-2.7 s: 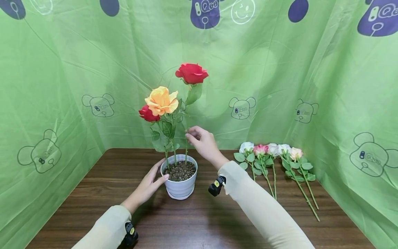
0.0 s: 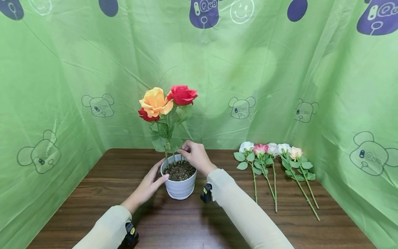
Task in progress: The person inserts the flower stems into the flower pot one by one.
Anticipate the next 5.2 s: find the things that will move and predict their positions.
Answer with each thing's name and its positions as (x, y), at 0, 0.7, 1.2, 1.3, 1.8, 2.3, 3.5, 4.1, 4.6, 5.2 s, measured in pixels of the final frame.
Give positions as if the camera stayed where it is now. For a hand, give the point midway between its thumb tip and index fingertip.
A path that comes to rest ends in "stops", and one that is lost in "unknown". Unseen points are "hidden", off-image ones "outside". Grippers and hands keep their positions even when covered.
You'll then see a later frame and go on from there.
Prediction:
right hand: (179, 152) (176, 154) (178, 155) (178, 155) (178, 155) (177, 154) (182, 153) (199, 157) (219, 164) (240, 175)

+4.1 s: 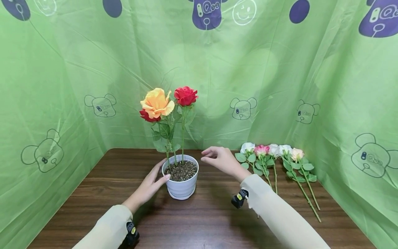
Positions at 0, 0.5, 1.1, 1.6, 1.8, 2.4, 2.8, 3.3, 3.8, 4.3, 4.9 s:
white rose: (248, 148) (248, 148) (248, 148) (248, 148) (248, 148) (247, 148) (247, 146) (247, 138) (250, 123) (244, 112) (245, 103)
right hand: (201, 158) (221, 164) (242, 175) (254, 182) (255, 184) (255, 192) (255, 191) (255, 188) (254, 180) (250, 173) (237, 164)

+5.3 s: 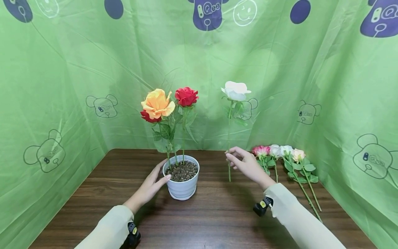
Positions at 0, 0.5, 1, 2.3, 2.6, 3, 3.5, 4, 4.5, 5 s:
white rose: (236, 91) (218, 76) (201, 69) (186, 78) (183, 80) (186, 84) (178, 94) (175, 98) (182, 96) (181, 98)
right hand: (226, 156) (209, 147) (191, 144) (173, 146) (172, 147) (172, 151) (171, 157) (171, 159) stops

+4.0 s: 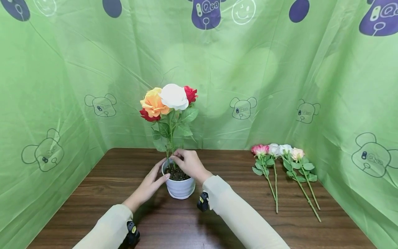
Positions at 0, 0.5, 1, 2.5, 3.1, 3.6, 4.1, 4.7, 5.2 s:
right hand: (170, 159) (171, 159) (171, 160) (170, 159) (179, 156) (199, 159) (231, 167) (264, 177) (270, 183)

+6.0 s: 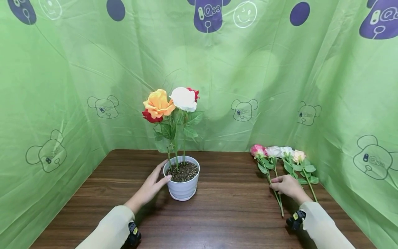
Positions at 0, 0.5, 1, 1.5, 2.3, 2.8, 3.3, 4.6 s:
pink rose: (259, 151) (261, 137) (266, 128) (261, 120) (231, 104) (211, 91) (204, 92) (196, 103)
right hand: (272, 186) (270, 180) (267, 175) (256, 170) (226, 155) (203, 146) (191, 145) (185, 151)

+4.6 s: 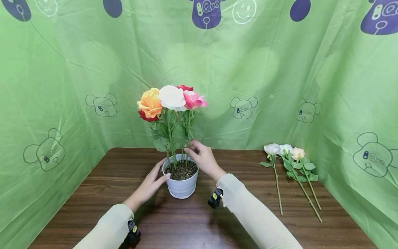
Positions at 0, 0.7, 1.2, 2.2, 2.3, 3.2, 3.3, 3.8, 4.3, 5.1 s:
pink rose: (195, 101) (194, 107) (194, 111) (193, 113) (192, 113) (193, 111) stops
right hand: (184, 150) (184, 155) (184, 157) (183, 160) (184, 161) (183, 160) (182, 160) (181, 159) (186, 156) (211, 160)

